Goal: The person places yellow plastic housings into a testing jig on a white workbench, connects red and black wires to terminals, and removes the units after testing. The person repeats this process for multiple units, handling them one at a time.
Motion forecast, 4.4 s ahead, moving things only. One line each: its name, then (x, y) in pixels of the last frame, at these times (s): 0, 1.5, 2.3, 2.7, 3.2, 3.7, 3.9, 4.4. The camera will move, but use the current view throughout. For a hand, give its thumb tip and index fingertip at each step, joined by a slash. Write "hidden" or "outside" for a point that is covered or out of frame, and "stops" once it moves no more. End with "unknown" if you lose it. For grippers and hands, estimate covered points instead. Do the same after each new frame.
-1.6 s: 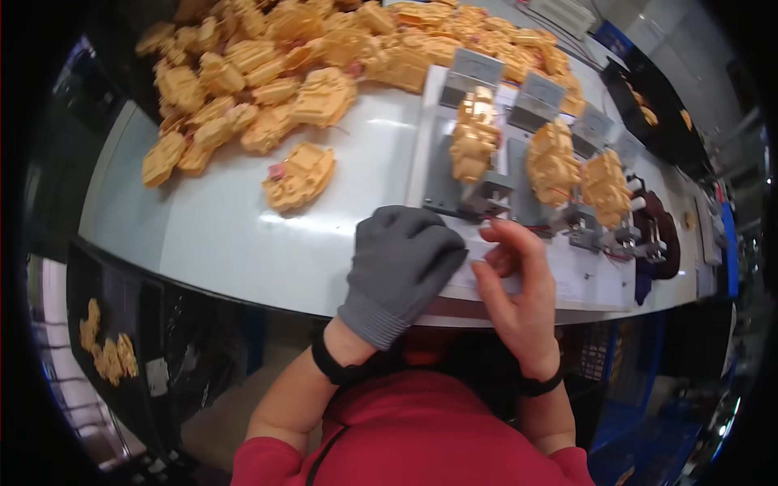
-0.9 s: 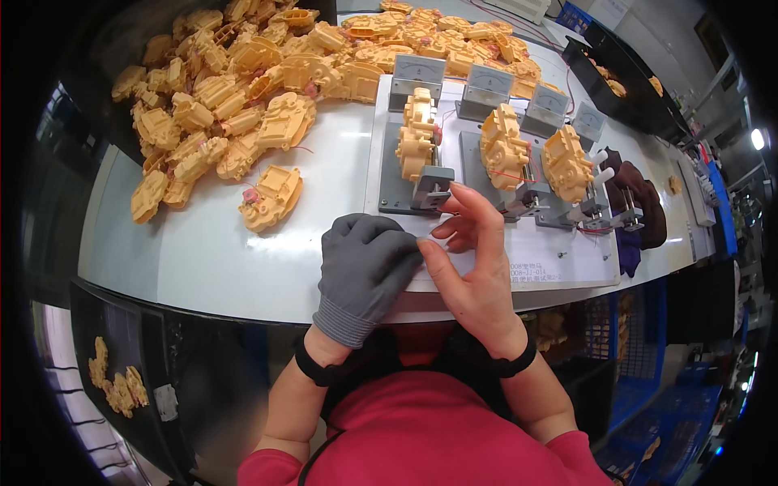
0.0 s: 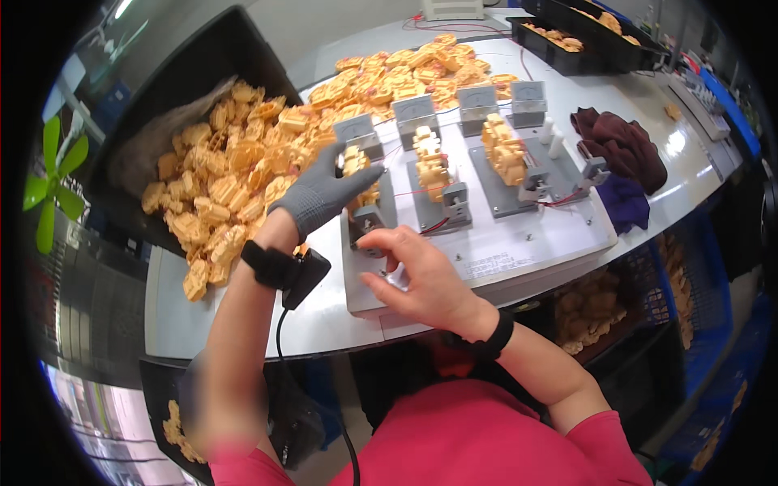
left hand: (374, 174)/(342, 150) (303, 288)/(293, 268) (361, 296)/(355, 276) (363, 295)/(357, 276) (360, 297)/(356, 276) stops
right hand: (367, 280)/(362, 244) (608, 307)/(603, 307) (483, 265)/(484, 255) (489, 265)/(489, 254) (483, 264)/(480, 252) (474, 266)/(471, 253) stops

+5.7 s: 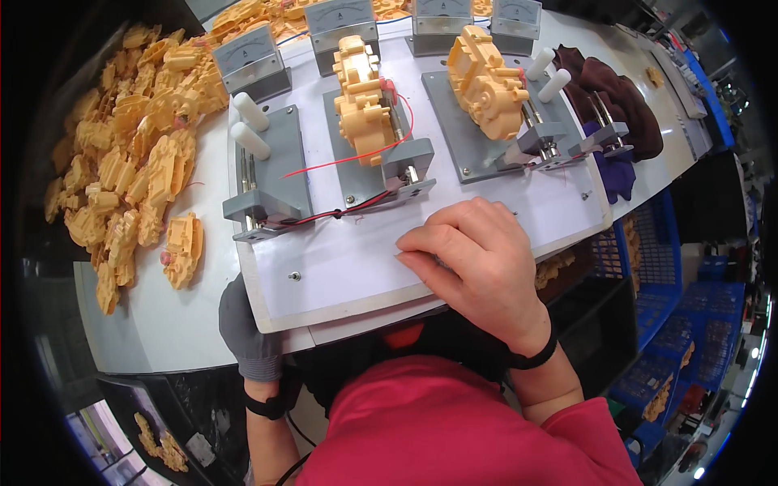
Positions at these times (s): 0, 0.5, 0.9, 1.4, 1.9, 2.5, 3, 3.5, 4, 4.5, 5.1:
left hand: (272, 297)/(247, 272) (272, 296)/(252, 267) (275, 295)/(256, 267) (274, 294)/(255, 266) (274, 295)/(251, 267) (275, 293)/(255, 265) (273, 294)/(251, 267) (275, 291)/(255, 262) (278, 291)/(256, 263) (272, 298)/(249, 268) (257, 300)/(240, 268)

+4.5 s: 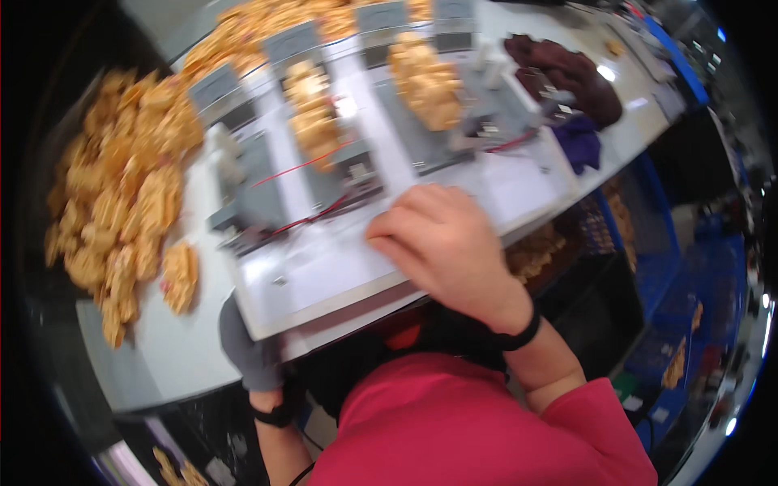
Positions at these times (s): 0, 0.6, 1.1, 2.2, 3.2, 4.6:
left hand: (267, 315)/(243, 290) (252, 317)/(235, 291) (256, 316)/(238, 290) (267, 308)/(247, 285) (242, 308)/(198, 284) (246, 306)/(244, 281)

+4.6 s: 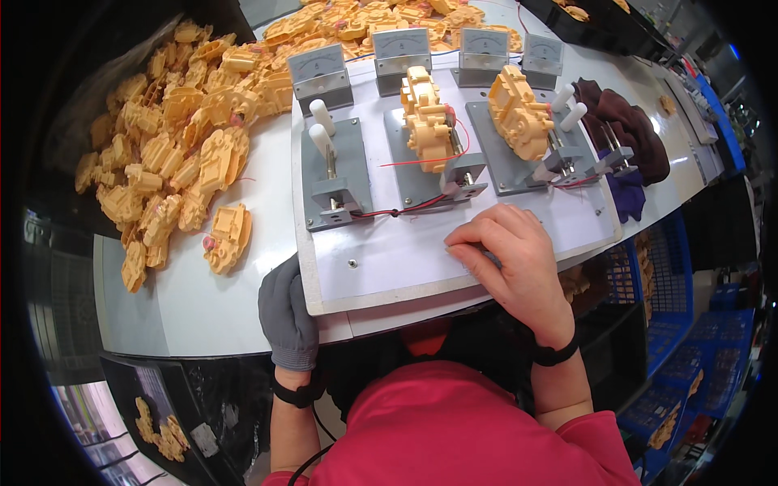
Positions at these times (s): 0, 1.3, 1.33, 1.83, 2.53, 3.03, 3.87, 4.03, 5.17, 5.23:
left hand: (296, 280)/(297, 255) (290, 282)/(292, 258) (289, 282)/(291, 258) (435, 274)/(442, 247) (437, 252)/(439, 242) stops

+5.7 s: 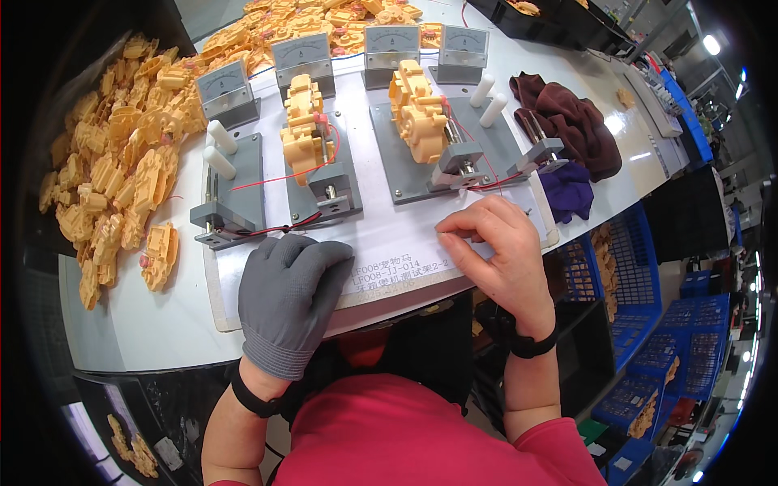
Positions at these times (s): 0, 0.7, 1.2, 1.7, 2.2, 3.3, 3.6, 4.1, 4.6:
left hand: (341, 266)/(337, 254) (340, 265)/(338, 255) (340, 265)/(337, 256) (342, 264)/(339, 252) (343, 267)/(340, 255) (332, 265)/(331, 255) (330, 265)/(329, 253) (328, 265)/(329, 250) (403, 125)/(463, 74)

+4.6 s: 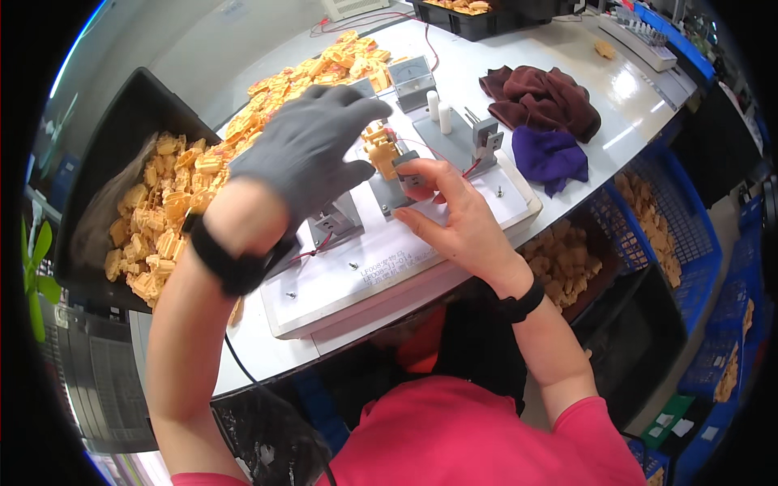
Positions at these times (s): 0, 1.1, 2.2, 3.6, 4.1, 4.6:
yellow plastic housing: (378, 143) (361, 121) hidden hidden hidden hidden
left hand: (359, 162)/(385, 109) (320, 153)/(365, 120) (260, 335)/(253, 320) (273, 336)/(270, 312) stops
right hand: (401, 217)/(406, 168) (395, 217)/(402, 180) (532, 301)/(527, 302) (365, 276)/(362, 267) (366, 276)/(363, 267) (367, 276)/(366, 273)

